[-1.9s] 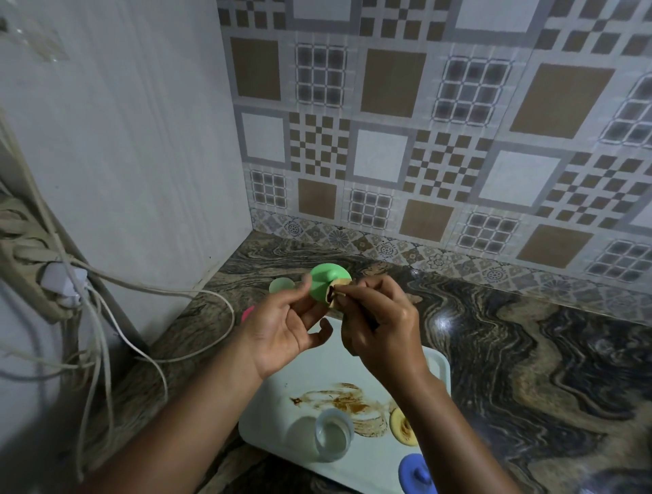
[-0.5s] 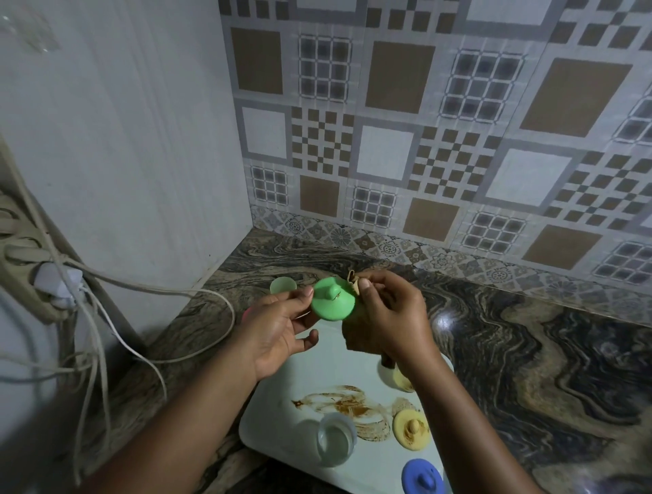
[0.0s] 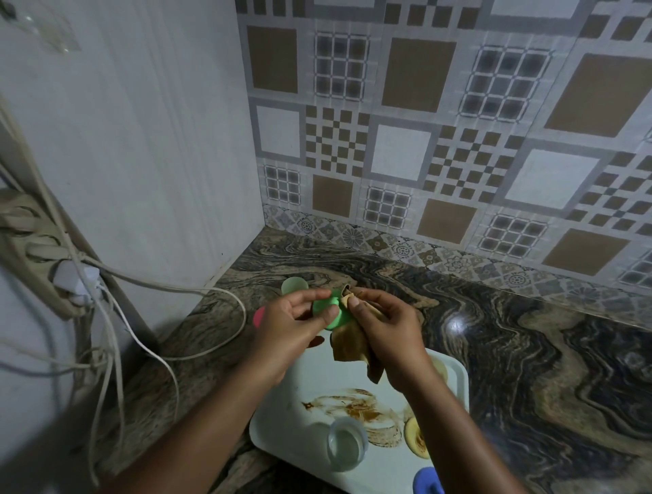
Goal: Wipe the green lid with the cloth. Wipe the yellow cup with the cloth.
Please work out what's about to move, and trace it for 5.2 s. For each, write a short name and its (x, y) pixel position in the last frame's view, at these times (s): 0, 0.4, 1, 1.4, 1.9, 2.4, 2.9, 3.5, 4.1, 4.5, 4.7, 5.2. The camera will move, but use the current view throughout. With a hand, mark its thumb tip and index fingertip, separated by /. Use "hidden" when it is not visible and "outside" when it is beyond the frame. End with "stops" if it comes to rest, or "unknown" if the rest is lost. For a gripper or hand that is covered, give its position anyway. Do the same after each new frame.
green lid: (330, 309) (311, 308) (295, 274) (298, 282) (298, 285) (301, 286) (299, 284) (298, 287) (298, 287) (298, 287) (298, 287) hidden
tan cloth: (351, 336) (348, 337) (324, 270) (324, 267) (328, 266) (332, 266) (335, 268) (407, 321) (459, 382) (454, 371) (440, 346) (405, 317)
translucent yellow cup: (438, 369) (438, 369) (438, 369) (438, 369) (438, 369) (438, 369) (438, 369) (438, 369) (430, 376) (426, 350) (410, 325) (370, 301)
left hand: (334, 305)/(331, 291) (310, 297)/(312, 290) (290, 269)/(288, 266) (295, 278)/(294, 275) (301, 288)/(295, 275) (302, 288)/(297, 273) (305, 290)/(300, 268) (383, 305)/(384, 295) (418, 385)/(425, 378) (421, 344)/(425, 340) (404, 317)/(407, 311) (362, 279)/(363, 279)
right hand: (355, 297)/(351, 293) (348, 307)/(348, 291) (330, 289)/(324, 269) (333, 279)/(328, 264) (337, 275)/(333, 264) (339, 276)/(336, 265) (344, 278)/(341, 264) (418, 317)/(421, 300) (470, 381)/(468, 367) (462, 350)/(465, 336) (436, 340)/(441, 315) (412, 308)/(392, 309)

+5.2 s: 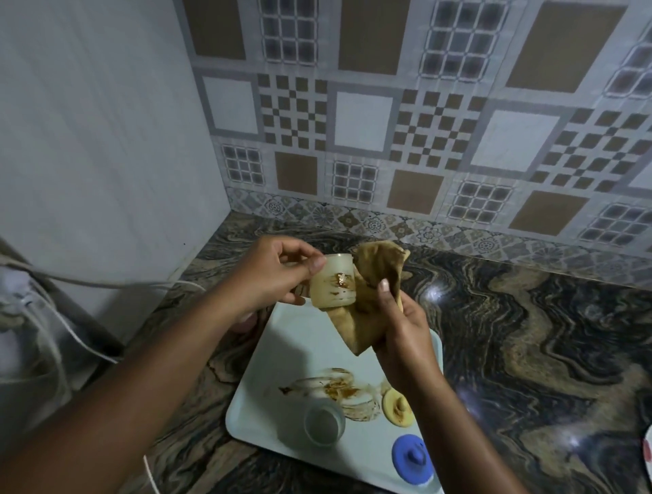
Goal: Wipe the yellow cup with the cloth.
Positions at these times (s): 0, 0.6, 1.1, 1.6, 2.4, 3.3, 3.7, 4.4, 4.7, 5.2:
tan cloth: (371, 293) (378, 289) (378, 288) (385, 284) (384, 282) (400, 275) (404, 270) (388, 291) (377, 304) (393, 277)
translucent yellow cup: (333, 281) (349, 274) (348, 276) (353, 272) (354, 269) (362, 272) (365, 258) (357, 269) (354, 267) (361, 263)
left hand: (324, 259)/(325, 259) (339, 253)/(347, 247) (334, 257)/(349, 248) (341, 250)/(349, 241) (348, 247)/(363, 229) (363, 245)/(367, 226) (350, 229)/(359, 220) (357, 245)/(358, 236) (348, 239)/(351, 229) (352, 236)/(357, 226)
right hand: (378, 284)/(358, 287) (341, 313)/(355, 284) (343, 322)/(357, 288) (344, 311)/(356, 300) (346, 305)/(370, 278) (344, 305)/(359, 302) (347, 295)/(360, 295) (406, 276)/(416, 242) (392, 279)/(391, 249) (343, 305)/(390, 250)

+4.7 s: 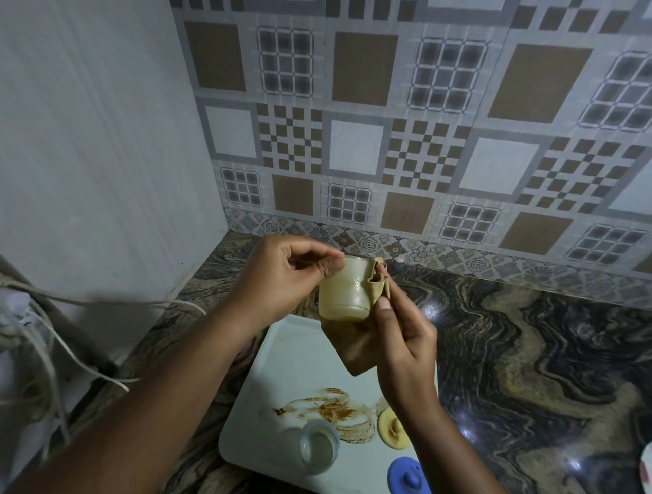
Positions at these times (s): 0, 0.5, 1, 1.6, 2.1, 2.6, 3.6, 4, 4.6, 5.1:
tan cloth: (369, 324) (383, 298) (392, 297) (391, 286) (394, 282) (402, 283) (414, 297) (406, 292) (407, 305) (399, 292)
translucent yellow cup: (346, 288) (352, 284) (360, 285) (358, 286) (358, 294) (368, 293) (378, 289) (369, 295) (375, 292) (366, 288)
left hand: (340, 261)/(343, 252) (344, 258)/(349, 249) (337, 261)/(347, 249) (353, 263)/(364, 247) (365, 273)/(370, 259) (371, 269)/(375, 256) (357, 257)/(371, 248) (372, 261)/(374, 251) (348, 269)/(364, 260) (354, 267)/(362, 260)
right hand: (383, 299)/(382, 270) (335, 325)/(380, 271) (347, 318)/(389, 275) (348, 314)/(393, 268) (350, 314)/(395, 268) (351, 315)/(403, 268) (360, 317)/(413, 272) (349, 320)/(403, 274) (362, 322)/(395, 275) (354, 319)/(395, 274)

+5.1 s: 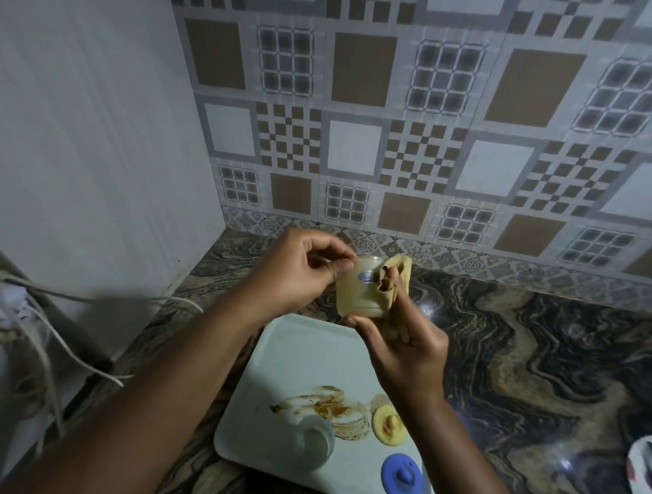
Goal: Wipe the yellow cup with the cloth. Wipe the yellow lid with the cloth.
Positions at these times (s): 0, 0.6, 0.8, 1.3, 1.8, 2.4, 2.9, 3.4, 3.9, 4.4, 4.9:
tan cloth: (395, 290) (374, 318) (360, 305) (348, 303) (349, 279) (346, 282) (397, 337) (419, 412) (427, 406) (413, 373) (391, 344)
translucent yellow cup: (363, 286) (332, 278) (325, 289) (310, 278) (310, 287) (311, 291) stops
yellow lid: (389, 425) (389, 425) (389, 425) (389, 425) (389, 425) (389, 425) (389, 425) (390, 425) (393, 409) (377, 362) (357, 346)
left hand: (351, 265)/(360, 258) (318, 265)/(325, 261) (314, 278)/(319, 276) (308, 276)/(312, 274) (309, 295)/(310, 298) (318, 298)/(316, 293) (381, 357)/(381, 350) (394, 429)/(403, 415) (390, 404)/(395, 394) (365, 355)/(365, 342) (346, 334)/(359, 334)
right hand: (351, 316)/(392, 272) (390, 299)/(373, 294) (369, 291)/(355, 283) (355, 278)/(349, 301) (345, 276)/(342, 281) (346, 282)/(340, 287) (400, 338)/(394, 346) (425, 413)/(420, 396) (432, 408)/(428, 392) (408, 357)/(409, 338) (391, 331)/(392, 303)

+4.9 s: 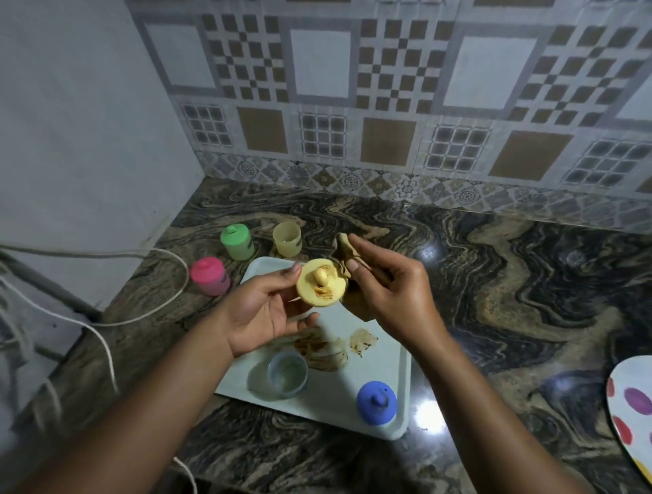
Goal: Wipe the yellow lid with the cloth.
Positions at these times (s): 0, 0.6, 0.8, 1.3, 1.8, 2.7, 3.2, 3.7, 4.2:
tan cloth: (351, 277) (298, 250) (291, 259) (278, 249) (290, 241) (287, 237) (282, 245) (278, 232) (283, 234)
yellow lid: (321, 282) (283, 266) (284, 284) (276, 276) (278, 255) (279, 259) (268, 244) stops
left hand: (303, 270)/(322, 270) (263, 263)/(275, 256) (267, 268)/(284, 271) (253, 263)/(269, 266) (255, 251)/(276, 243) (257, 252)/(271, 250) (245, 243)/(258, 235) (250, 241)/(269, 233) (253, 241)/(266, 235)
right hand: (351, 264)/(352, 234) (316, 263)/(303, 252) (303, 264)/(293, 252) (302, 262)/(290, 246) (306, 257)/(298, 246) (307, 250)/(299, 234) (300, 260)/(295, 243) (300, 247)/(294, 231) (300, 250)/(295, 236)

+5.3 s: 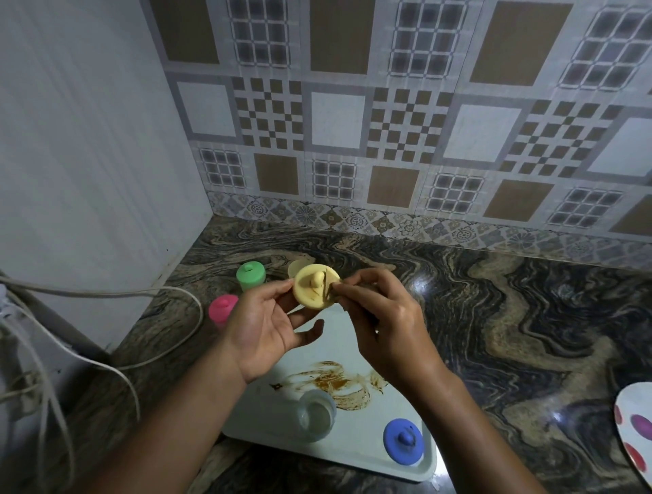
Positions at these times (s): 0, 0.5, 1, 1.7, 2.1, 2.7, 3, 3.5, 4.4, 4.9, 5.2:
tan cloth: (328, 287) (329, 284) (329, 275) (330, 282) (337, 272) (329, 286) (339, 278) (341, 274) (335, 280) (334, 274) (347, 266)
yellow lid: (316, 285) (317, 276) (317, 280) (320, 284) (324, 279) (320, 275) (326, 281) (330, 286) (328, 275) (327, 272) (335, 281)
left hand: (298, 280)/(319, 276) (301, 279)/(315, 270) (303, 275)/(316, 270) (306, 281)/(323, 274) (315, 284)/(323, 276) (306, 275)/(322, 270) (311, 284)/(328, 274) (316, 284)/(331, 278) (320, 279)/(331, 269) (315, 278)/(329, 269) (322, 281)/(332, 275)
right hand: (348, 294)/(341, 281) (346, 293)/(339, 280) (345, 288)/(338, 275) (345, 295)/(341, 283) (352, 286)/(349, 270) (343, 297)/(335, 275) (353, 289)/(341, 270) (356, 283)/(351, 269) (347, 289)/(341, 278) (347, 284)/(341, 275) (358, 275)/(354, 259)

